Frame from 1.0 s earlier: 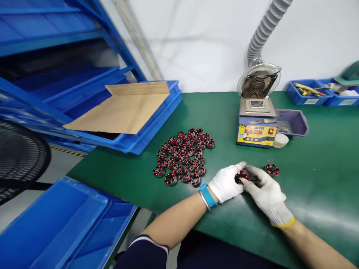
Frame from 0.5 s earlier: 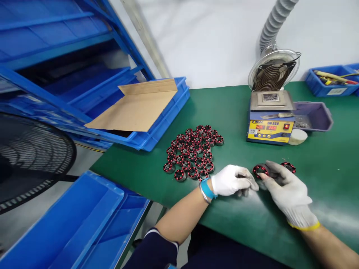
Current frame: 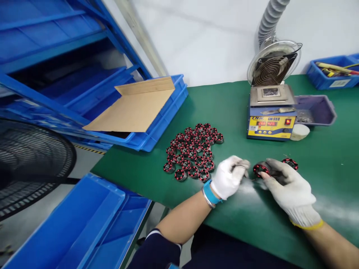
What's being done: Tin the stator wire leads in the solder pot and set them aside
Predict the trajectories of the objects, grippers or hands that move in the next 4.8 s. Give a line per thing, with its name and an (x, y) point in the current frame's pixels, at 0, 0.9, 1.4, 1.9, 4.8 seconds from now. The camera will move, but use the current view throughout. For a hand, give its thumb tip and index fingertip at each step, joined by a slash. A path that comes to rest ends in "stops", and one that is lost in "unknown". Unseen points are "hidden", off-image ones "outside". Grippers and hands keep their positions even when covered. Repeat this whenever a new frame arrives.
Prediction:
black stator ring with red windings: (261, 170) (262, 169) (295, 97) (280, 73) (273, 74)
left hand: (245, 164)/(244, 168) (255, 175)/(251, 180) (266, 189)/(263, 187) (268, 190)/(263, 185) unknown
right hand: (261, 172)/(266, 161) (262, 172)/(266, 161) (292, 99)/(306, 86) (273, 81)/(287, 78) (276, 77)/(275, 78)

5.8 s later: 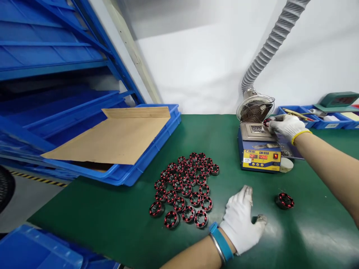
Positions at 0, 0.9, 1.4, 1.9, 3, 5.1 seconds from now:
black stator ring with red windings: (269, 123) (265, 123) hidden hidden (303, 202) (303, 202)
left hand: (264, 221)/(249, 187) (264, 222)/(250, 189) (243, 191)/(230, 171) (238, 183)/(225, 167) (263, 215)/(254, 189) (265, 224)/(255, 194)

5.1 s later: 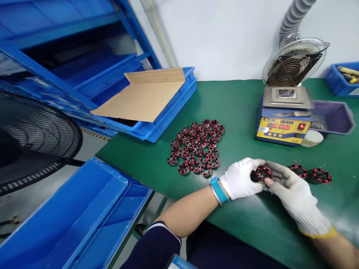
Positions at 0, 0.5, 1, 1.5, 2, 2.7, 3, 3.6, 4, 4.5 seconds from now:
black stator ring with red windings: (262, 174) (264, 172) (267, 170) (265, 173) (268, 171) (271, 170) (271, 170) (299, 146) (313, 71) (302, 77)
left hand: (268, 186)/(264, 161) (264, 173)/(257, 170) (260, 168)/(254, 165) (263, 173)/(260, 170) (257, 160)/(251, 163) (266, 177)/(262, 183) (249, 163)/(249, 170) (264, 173)/(258, 178) (279, 200)/(264, 193) (280, 207)/(272, 187)

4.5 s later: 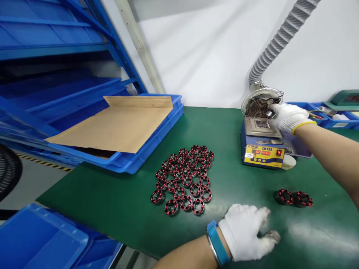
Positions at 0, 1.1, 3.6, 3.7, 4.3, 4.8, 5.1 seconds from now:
black stator ring with red windings: (270, 113) (273, 109) hidden (272, 117) (275, 114) (290, 143) (301, 165)
left hand: (278, 241)/(266, 217) (266, 215)/(256, 194) (268, 222)/(251, 185) (268, 224)/(252, 185) (267, 224)/(253, 187) (254, 209)/(241, 182) (246, 205)/(230, 176)

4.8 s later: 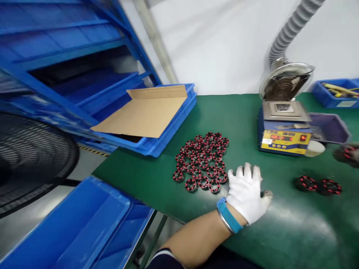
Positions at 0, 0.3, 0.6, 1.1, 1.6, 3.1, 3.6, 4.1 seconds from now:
black stator ring with red windings: (315, 128) (327, 151) (345, 188) stops
black stator ring with red windings: (222, 178) (222, 178) (237, 175) (260, 176) (263, 183) hidden (279, 183) (302, 104)
left hand: (269, 191)/(257, 166) (260, 187)/(245, 161) (267, 196)/(261, 169) (266, 191)/(257, 160) (273, 191)/(263, 177) (253, 169)/(250, 181) (261, 177)/(254, 184) (284, 199)/(276, 185)

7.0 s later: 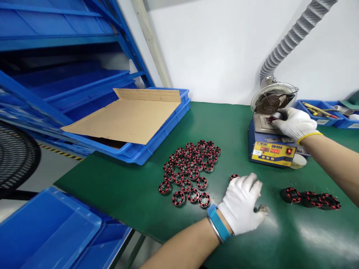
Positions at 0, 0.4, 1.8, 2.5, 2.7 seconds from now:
black stator ring with red windings: (274, 120) (275, 116) (349, 211) stops
black stator ring with red windings: (234, 179) hidden (250, 195) (254, 198) (254, 197)
left hand: (268, 210)/(261, 186) (254, 195)/(243, 184) (252, 200)/(251, 180) (254, 200)/(255, 177) (256, 200)/(254, 176)
right hand: (271, 120)/(276, 113) (273, 116)/(277, 111) (258, 200)/(253, 181) (263, 198)/(260, 182) (265, 196)/(262, 181)

